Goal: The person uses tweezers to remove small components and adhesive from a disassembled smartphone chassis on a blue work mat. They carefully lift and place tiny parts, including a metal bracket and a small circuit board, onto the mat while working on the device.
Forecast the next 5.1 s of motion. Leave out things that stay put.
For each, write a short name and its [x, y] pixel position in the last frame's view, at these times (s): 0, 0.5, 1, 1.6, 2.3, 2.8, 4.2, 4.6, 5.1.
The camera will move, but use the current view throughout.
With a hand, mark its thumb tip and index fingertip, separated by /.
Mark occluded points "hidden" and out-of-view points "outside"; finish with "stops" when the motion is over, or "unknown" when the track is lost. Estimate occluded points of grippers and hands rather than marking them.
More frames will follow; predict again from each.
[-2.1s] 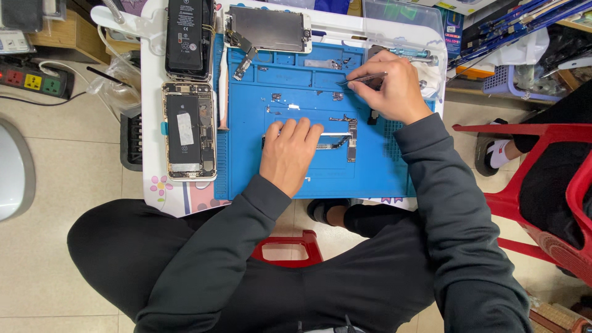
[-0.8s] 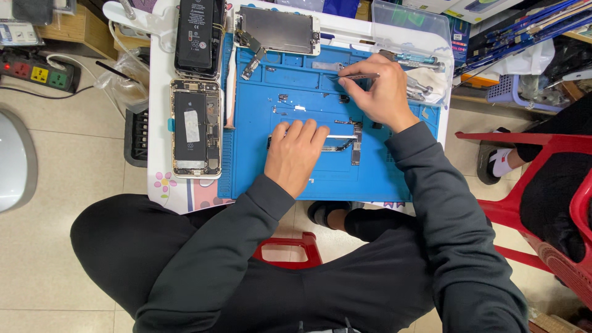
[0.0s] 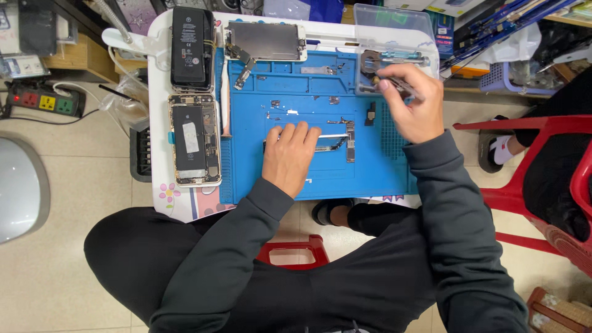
metal tweezers: [401, 86] [417, 109] [417, 114] [408, 124] stops
silver precision screwdriver: [404, 82] [404, 82] [404, 82] [402, 74] [360, 138] [343, 141] [337, 140] stops
left hand: [295, 140]/[312, 133] [307, 151]/[318, 133] [307, 149]/[319, 137] [313, 152]/[319, 131] [309, 147]/[318, 131] stops
right hand: [381, 79]/[380, 74] [409, 120]/[406, 115] [416, 114]/[415, 100] [405, 81]/[407, 73] [344, 135]/[347, 138] [332, 142]/[335, 143] [329, 142]/[331, 129] [327, 139]/[331, 135] [325, 142]/[328, 140]

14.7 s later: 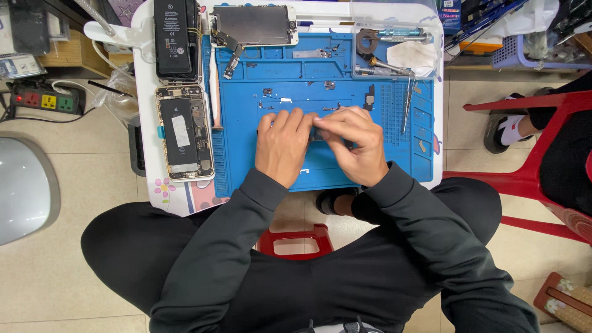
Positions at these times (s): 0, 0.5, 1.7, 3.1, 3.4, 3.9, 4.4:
metal tweezers: [407, 106] [407, 106] [407, 106] [402, 121] [378, 162] [350, 150] [346, 145]
silver precision screwdriver: [318, 124] [320, 124] [411, 38] [395, 58] stops
right hand: [322, 129]/[313, 123] [325, 128]/[317, 123] [425, 37]/[438, 30] [408, 111]/[397, 98] [357, 160]/[366, 137] [337, 149]/[335, 146] [330, 140]/[328, 140]

